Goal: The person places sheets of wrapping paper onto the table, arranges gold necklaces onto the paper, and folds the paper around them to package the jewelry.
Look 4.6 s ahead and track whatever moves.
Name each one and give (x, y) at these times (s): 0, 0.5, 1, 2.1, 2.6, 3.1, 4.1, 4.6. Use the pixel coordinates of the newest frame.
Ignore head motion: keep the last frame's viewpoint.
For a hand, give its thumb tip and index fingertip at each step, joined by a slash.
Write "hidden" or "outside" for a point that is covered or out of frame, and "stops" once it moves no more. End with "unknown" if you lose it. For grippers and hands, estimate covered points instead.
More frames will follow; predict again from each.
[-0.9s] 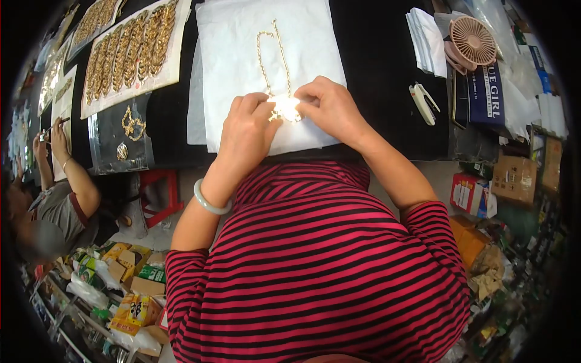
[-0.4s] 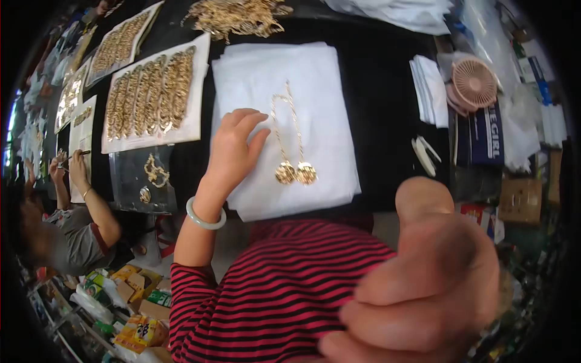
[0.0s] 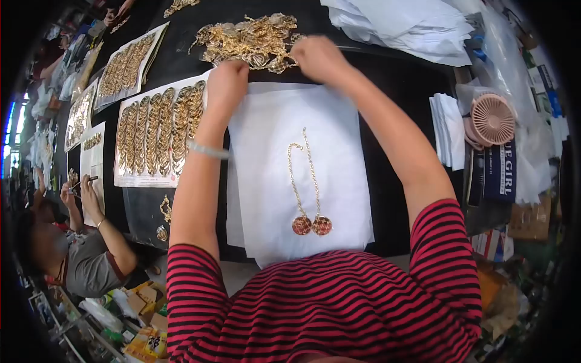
gold necklace with round pendant: hidden hidden (276, 197) (276, 230) stops
gold necklace with round pendant: hidden (300, 43) (338, 174) (343, 220) stops
left hand: (251, 72)/(245, 67) (249, 33)/(245, 36) (280, 198)/(276, 188) (250, 184)/(250, 167) (252, 54)/(247, 49) unknown
right hand: (293, 58)/(289, 56) (293, 38)/(298, 40) (338, 166)/(338, 162) (282, 198)/(274, 190) (276, 59)/(276, 52) unknown

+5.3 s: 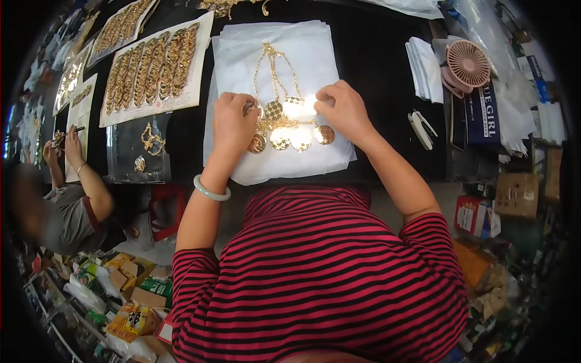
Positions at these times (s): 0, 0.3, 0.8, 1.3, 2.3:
gold necklace with round pendant: hidden hidden hidden outside (287, 44)
left hand: (251, 106)/(249, 98) (243, 53)/(246, 42) (228, 16)/(227, 9) outside (173, 17)/(171, 18)
right hand: (319, 99)/(321, 92) (267, 53)/(268, 51) (253, 7)/(255, 10) outside (291, 41)/(288, 41)

